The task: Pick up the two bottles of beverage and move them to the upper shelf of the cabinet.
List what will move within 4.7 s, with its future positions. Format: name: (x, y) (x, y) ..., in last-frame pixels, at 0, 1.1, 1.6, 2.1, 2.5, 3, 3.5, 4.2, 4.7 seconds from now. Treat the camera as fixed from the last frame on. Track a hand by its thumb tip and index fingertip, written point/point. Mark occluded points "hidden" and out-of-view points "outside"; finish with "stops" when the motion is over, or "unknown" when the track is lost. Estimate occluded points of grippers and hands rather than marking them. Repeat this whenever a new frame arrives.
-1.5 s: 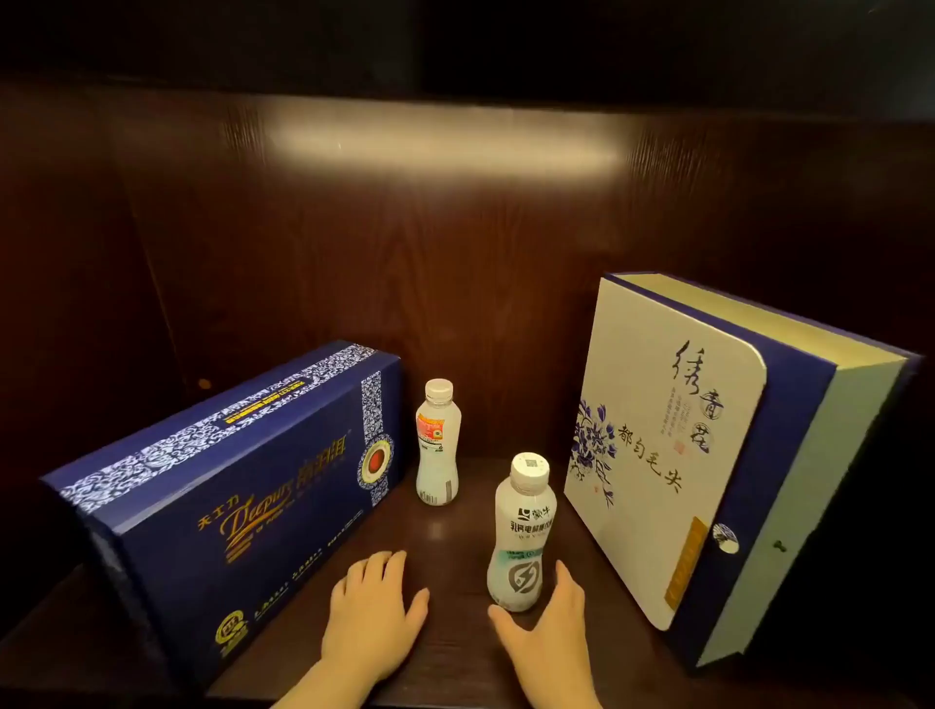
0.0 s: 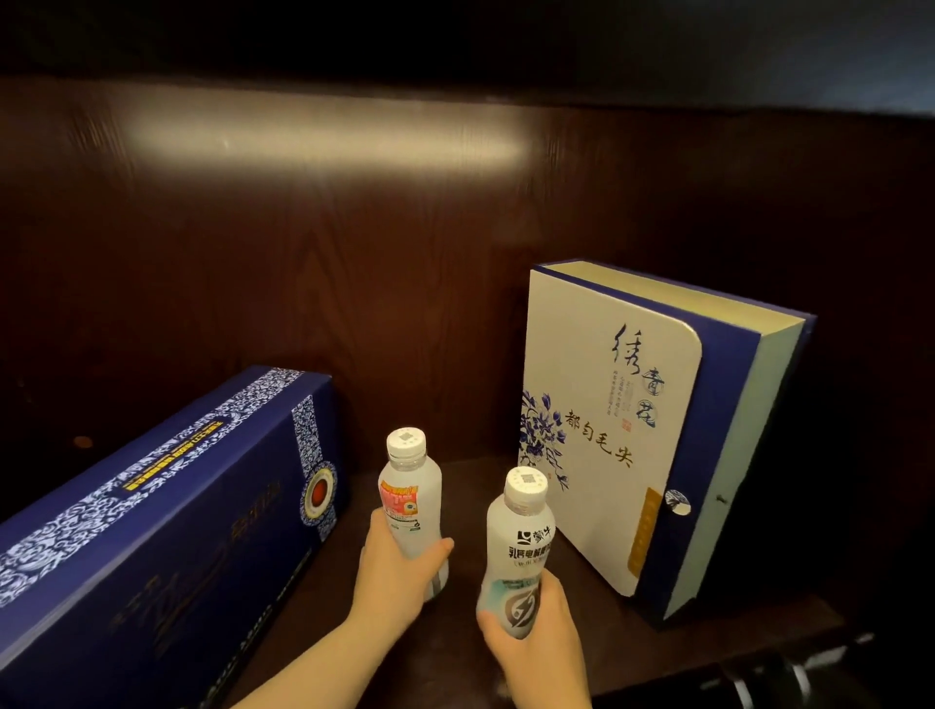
white drink bottle with orange sticker: (412, 515) outside outside outside outside outside outside outside outside
white drink bottle with teal label: (517, 556) outside outside outside outside outside outside outside outside
left hand: (451, 543)/(411, 510) outside outside outside outside outside outside outside outside
right hand: (474, 615)/(515, 571) outside outside outside outside outside outside outside outside

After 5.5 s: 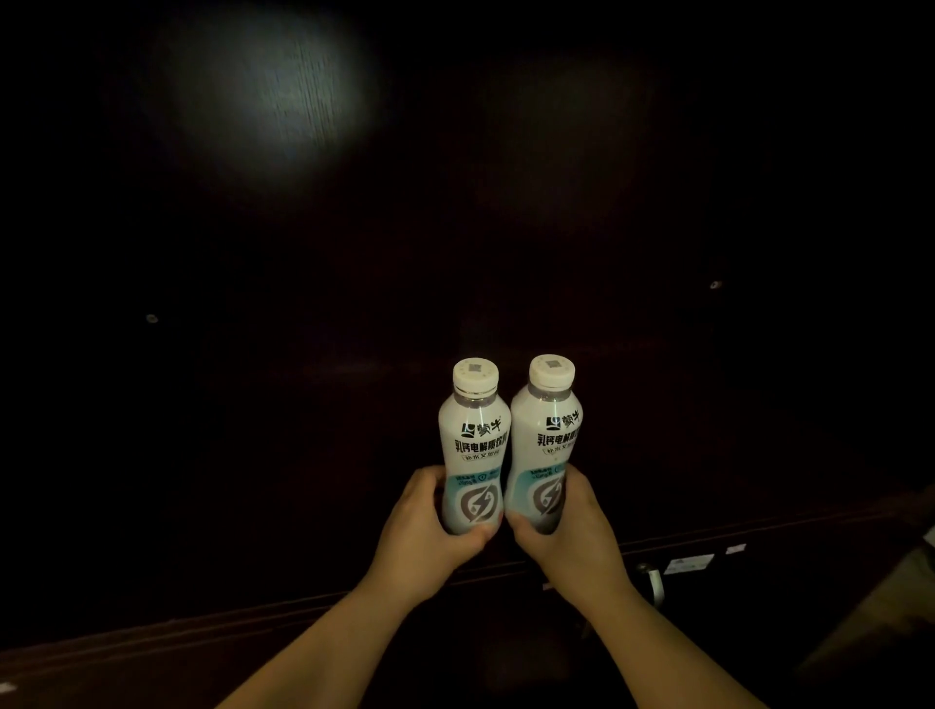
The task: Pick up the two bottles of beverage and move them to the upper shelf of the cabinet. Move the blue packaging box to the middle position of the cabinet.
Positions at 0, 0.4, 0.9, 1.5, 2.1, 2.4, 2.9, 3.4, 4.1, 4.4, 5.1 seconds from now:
left hand: (497, 529)/(460, 473) (496, 531)/(459, 473) (498, 531)/(460, 472) (497, 530)/(461, 469) (499, 529)/(461, 467) (498, 525)/(449, 460) (323, 574)/(324, 563) unknown
right hand: (505, 521)/(539, 465) (507, 521)/(538, 462) (505, 519)/(538, 459) (507, 517)/(538, 458) (505, 518)/(539, 458) (508, 527)/(560, 462) (455, 610)/(465, 586) unknown

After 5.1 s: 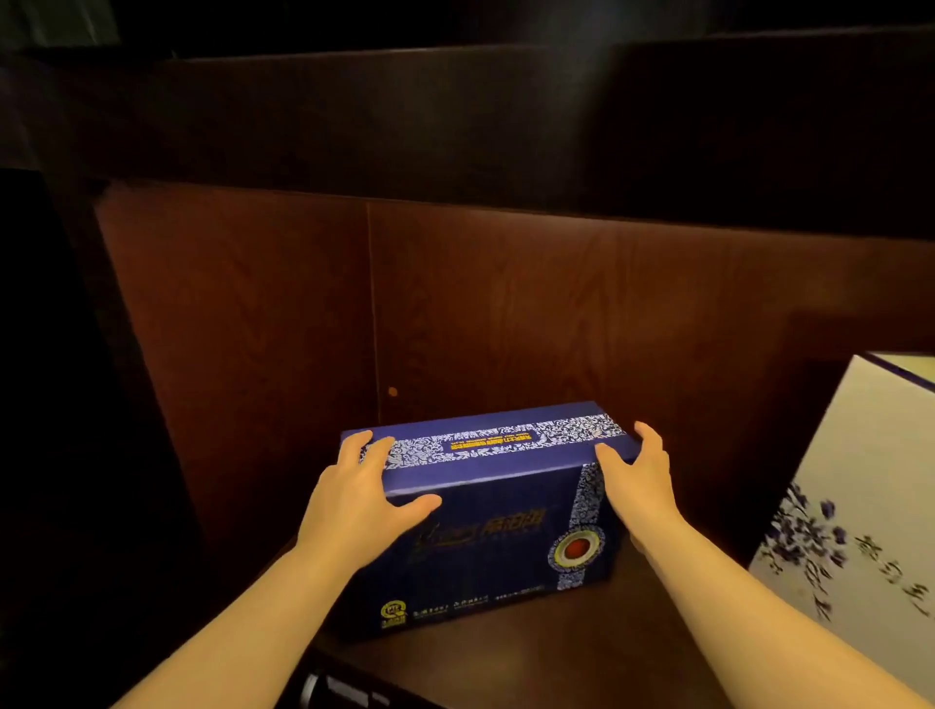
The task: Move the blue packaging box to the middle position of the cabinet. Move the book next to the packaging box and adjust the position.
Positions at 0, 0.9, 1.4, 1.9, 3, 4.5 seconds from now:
blue packaging box: (486, 515) (500, 554) (501, 592) (497, 615) (487, 613) (486, 611)
white and blue book-shaped box: (862, 519) (862, 519) (862, 519) (862, 519) (862, 519) (933, 582)
left hand: (439, 495)/(386, 435) (401, 500)/(361, 445) (392, 523)/(353, 461) (385, 537)/(345, 470) (384, 547)/(342, 469) (845, 353)/(839, 375)
right hand: (600, 441)/(638, 422) (674, 535)/(654, 545) (694, 578)/(671, 585) (699, 600)/(676, 603) (687, 601)/(666, 617) outside

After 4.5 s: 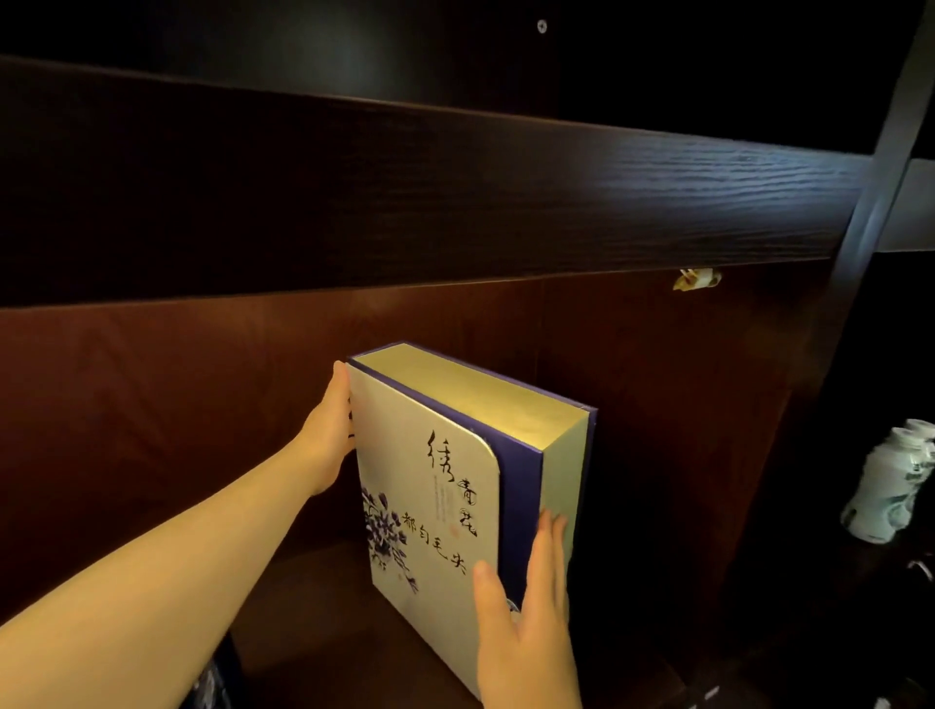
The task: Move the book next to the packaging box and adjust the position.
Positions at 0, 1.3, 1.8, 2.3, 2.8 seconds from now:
white and blue book-shaped box: (460, 512) (411, 617) (416, 633) stops
left hand: (339, 360)/(364, 374) (253, 568)/(214, 553) (241, 612)/(187, 594) (235, 609)/(186, 587) (233, 617)/(185, 592)
right hand: (467, 550)/(555, 510) (539, 534)/(546, 492) (542, 537)/(559, 488) (539, 536)/(557, 489) (546, 539)/(557, 495)

